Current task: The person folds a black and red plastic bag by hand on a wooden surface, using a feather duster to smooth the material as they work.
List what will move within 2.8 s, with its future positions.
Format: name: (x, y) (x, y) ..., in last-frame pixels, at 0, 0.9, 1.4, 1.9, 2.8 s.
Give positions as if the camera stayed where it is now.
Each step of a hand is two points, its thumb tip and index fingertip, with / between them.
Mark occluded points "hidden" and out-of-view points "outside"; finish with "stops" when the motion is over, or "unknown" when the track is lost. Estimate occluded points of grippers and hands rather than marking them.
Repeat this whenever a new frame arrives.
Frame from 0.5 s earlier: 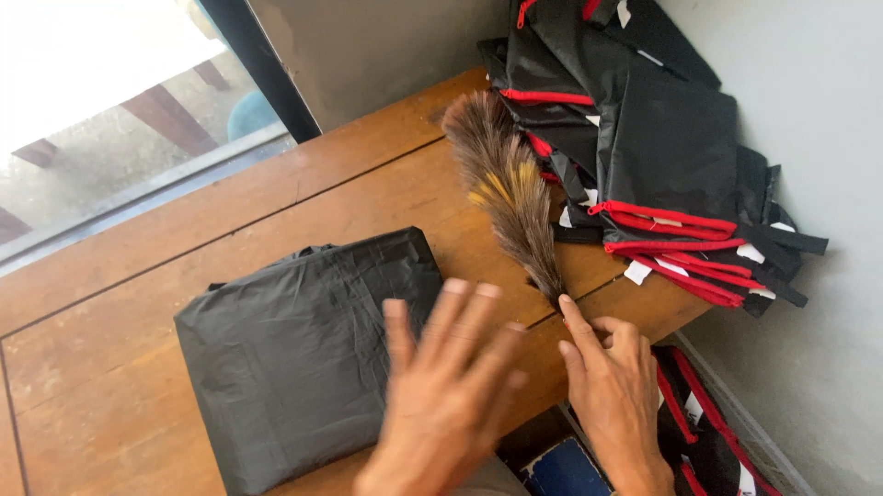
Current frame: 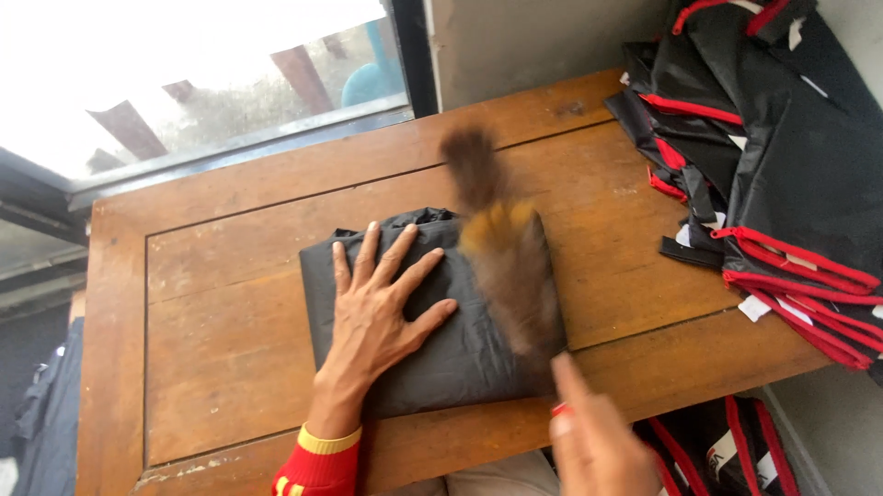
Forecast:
brown and yellow feather duster: (505, 255) (330, 327) (429, 287) (435, 297) hidden
left hand: (450, 304)/(437, 251) (210, 288)/(228, 242) (313, 283)/(292, 231) (356, 282)/(356, 249) (293, 269)/(286, 261)
right hand: (562, 416)/(558, 360) (420, 458)/(394, 404) (518, 425)/(512, 371) (561, 424)/(557, 376) unknown

